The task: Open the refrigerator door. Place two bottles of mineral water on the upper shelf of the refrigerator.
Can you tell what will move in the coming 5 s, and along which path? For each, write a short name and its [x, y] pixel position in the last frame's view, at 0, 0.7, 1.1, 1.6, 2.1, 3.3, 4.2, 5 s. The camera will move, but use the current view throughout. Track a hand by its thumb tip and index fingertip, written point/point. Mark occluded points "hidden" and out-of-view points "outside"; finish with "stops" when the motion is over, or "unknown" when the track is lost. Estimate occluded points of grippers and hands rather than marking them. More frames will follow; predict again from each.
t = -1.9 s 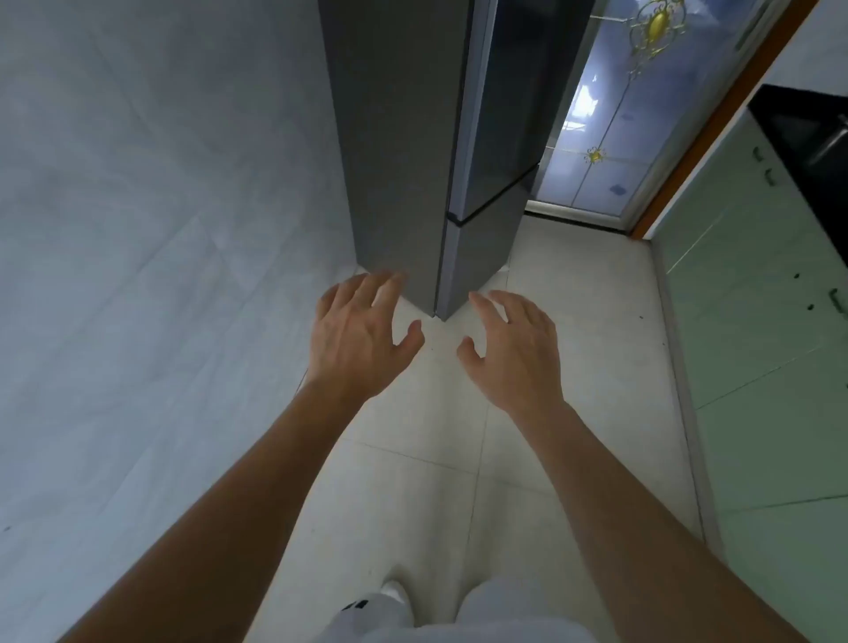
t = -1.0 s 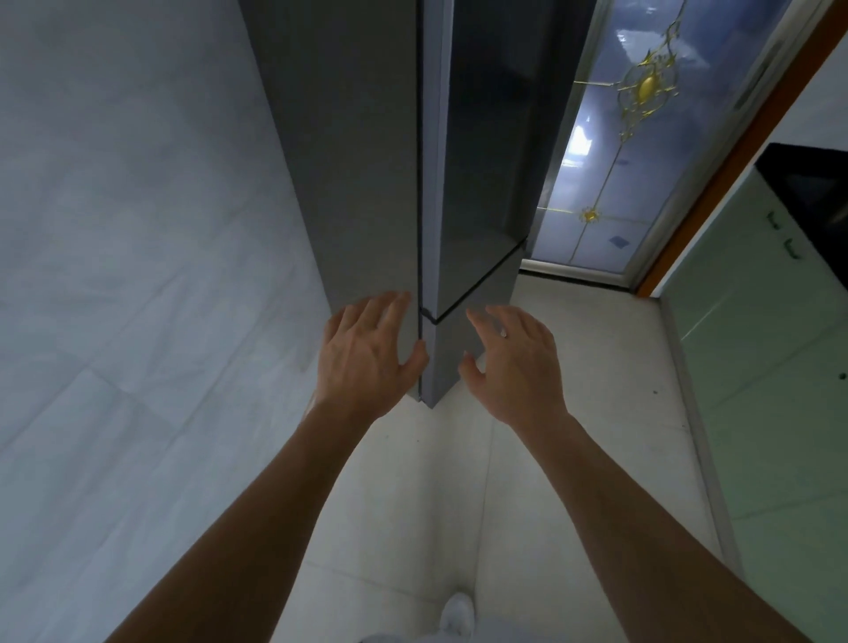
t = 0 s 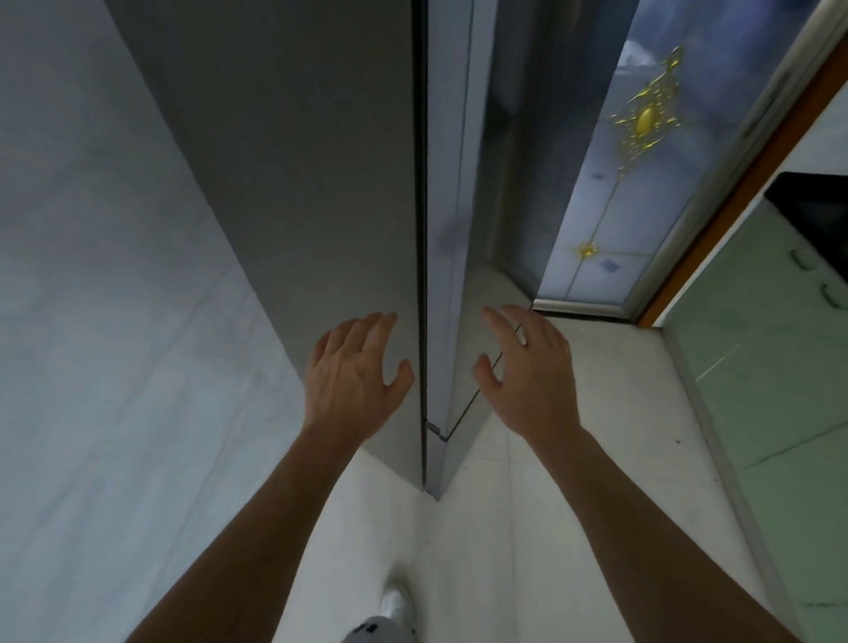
grey upper refrigerator door: [510, 186] [510, 186] [510, 186] [567, 75] [597, 76] [744, 127] outside outside
left hand: [405, 361]/[386, 319] [453, 293]/[434, 220] [450, 246]/[446, 163] [460, 236]/[460, 149] [473, 251]/[486, 162] [696, 226]/[728, 174] [727, 190]/[750, 133] [820, 200]/[835, 159]
right hand: [488, 354]/[495, 315] [497, 231]/[506, 186] [446, 73]/[422, 22] [453, 78]/outside [473, 86]/outside [780, 266]/[811, 211] [785, 206]/[809, 151] outside

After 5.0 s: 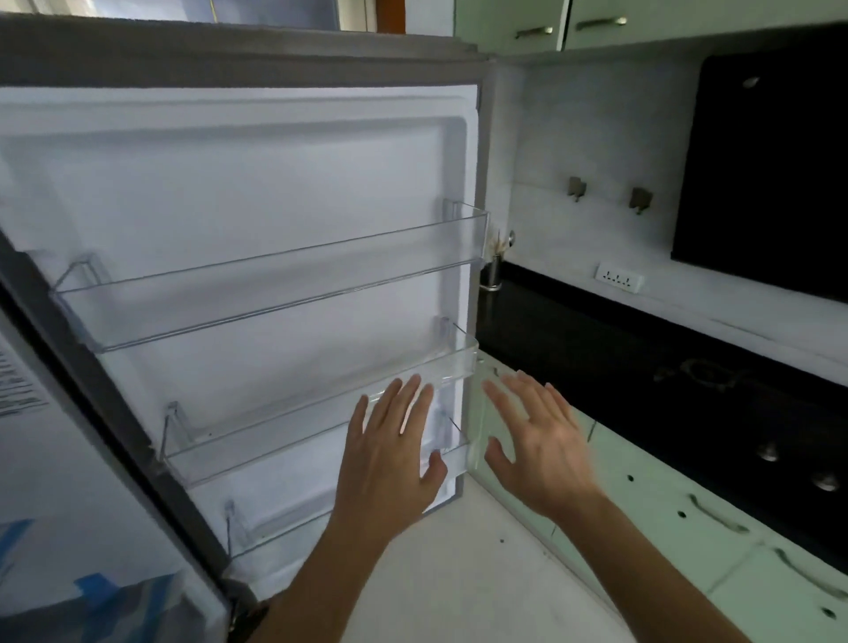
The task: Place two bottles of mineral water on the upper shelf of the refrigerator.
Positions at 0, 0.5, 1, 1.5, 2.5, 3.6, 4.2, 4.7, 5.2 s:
left hand: [443, 451]/[427, 394] [629, 575]/[623, 502] outside outside unknown
right hand: [487, 443]/[490, 386] [688, 626]/[704, 560] outside outside unknown

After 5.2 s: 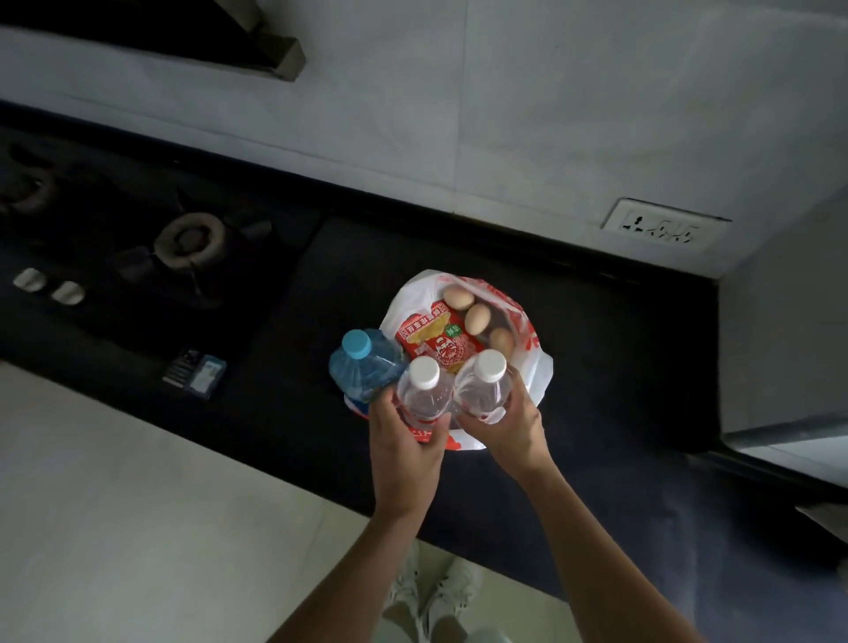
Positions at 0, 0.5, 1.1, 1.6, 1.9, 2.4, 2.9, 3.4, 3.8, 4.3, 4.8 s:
clear water bottle with red label: [424, 395] [422, 399] [443, 403] [438, 403] [397, 433] [269, 456] [103, 598] outside outside hidden hidden
clear water bottle with red label: [482, 388] [481, 388] [546, 388] [570, 413] [518, 452] [412, 455] [243, 511] outside outside outside outside
left hand: [448, 414]/[398, 383] [449, 415]/[401, 385] [473, 434]/[433, 375] [489, 450]/[455, 352] [449, 478]/[427, 401] [307, 488]/[291, 416] [167, 588]/[94, 585] outside outside unknown
right hand: [452, 414]/[488, 365] [444, 405]/[482, 366] [497, 410]/[527, 358] [504, 436]/[546, 370] [456, 468]/[495, 408] [351, 472]/[389, 411] [190, 580]/[222, 502] outside outside outside outside

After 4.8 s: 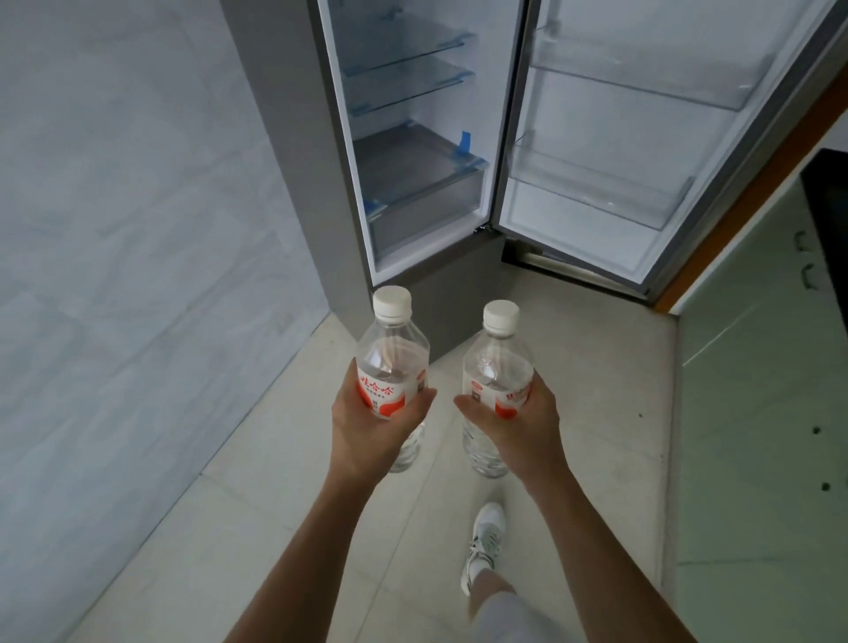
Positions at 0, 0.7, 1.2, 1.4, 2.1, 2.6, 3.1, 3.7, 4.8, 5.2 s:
clear water bottle with red label: [394, 382] [470, 169] [442, 105] [427, 80] [416, 4] outside outside outside outside outside
clear water bottle with red label: [496, 388] [530, 180] [489, 109] [473, 82] [448, 15] outside outside outside outside outside
left hand: [428, 390]/[399, 362] [484, 194]/[461, 183] [458, 130]/[435, 125] [444, 107]/[423, 100] [432, 31]/[410, 29] outside outside outside [348, 18]/[316, 6] [347, 14]/[316, 5]
right hand: [456, 399]/[488, 362] [497, 214]/[514, 193] [466, 142]/[480, 129] [452, 113]/[467, 104] [426, 45]/[437, 36] outside outside outside [354, 26]/[362, 13] [349, 27]/[358, 14]

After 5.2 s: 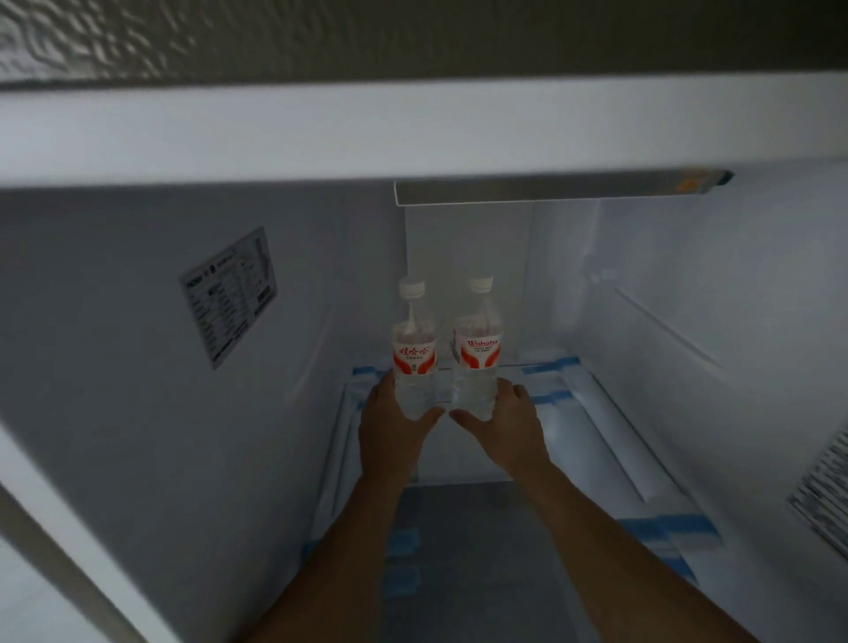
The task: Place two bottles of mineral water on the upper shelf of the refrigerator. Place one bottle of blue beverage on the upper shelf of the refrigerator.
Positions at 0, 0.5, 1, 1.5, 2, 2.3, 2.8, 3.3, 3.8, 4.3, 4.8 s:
left hand: [448, 404]/[410, 375] [459, 520]/[445, 468] outside/[499, 606] outside unknown
right hand: [450, 414]/[484, 384] [491, 500]/[505, 460] outside/[564, 603] outside unknown

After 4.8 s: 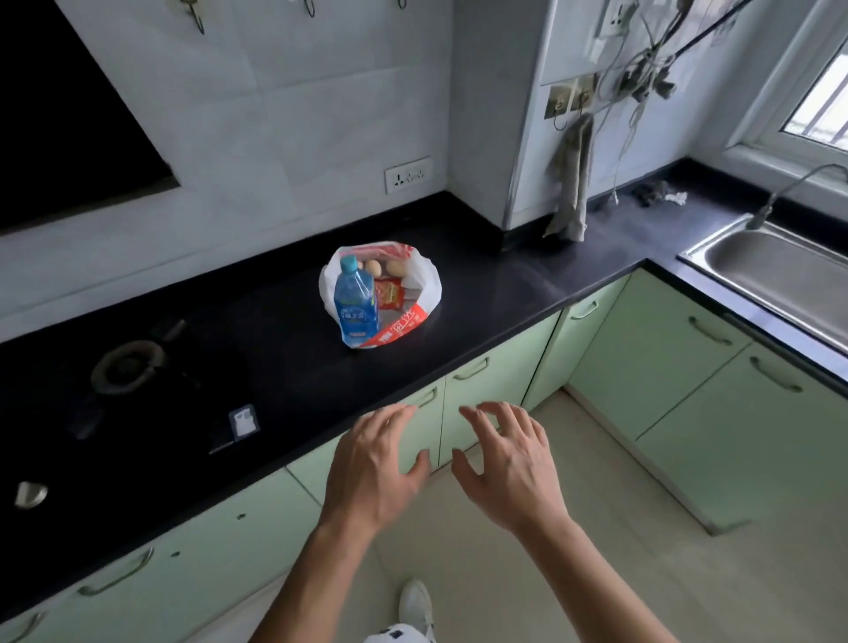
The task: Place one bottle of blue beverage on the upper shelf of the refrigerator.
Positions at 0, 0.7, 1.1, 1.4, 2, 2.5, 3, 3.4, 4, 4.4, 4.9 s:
blue beverage bottle: [355, 304] [355, 304] [355, 304] [355, 304] [355, 300] [352, 303] [365, 252] [380, 230] [367, 236] [337, 239] [341, 312]
left hand: [426, 450]/[412, 408] [396, 347]/[387, 319] [392, 323]/[370, 310] [382, 328]/[353, 319] [381, 299]/[336, 302] [373, 304]/[338, 302] [387, 239]/[353, 231] [403, 218]/[368, 205] [386, 222]/[352, 211] [363, 224]/[319, 218] [391, 284]/[329, 288]
right hand: [457, 454]/[468, 413] [423, 340]/[429, 318] [413, 306]/[409, 290] [408, 308]/[395, 293] [404, 331]/[388, 313] [401, 326]/[389, 317] [395, 254]/[374, 266] [410, 230]/[373, 238] [396, 237]/[358, 250] [360, 245]/[327, 252] [353, 325]/[341, 327]

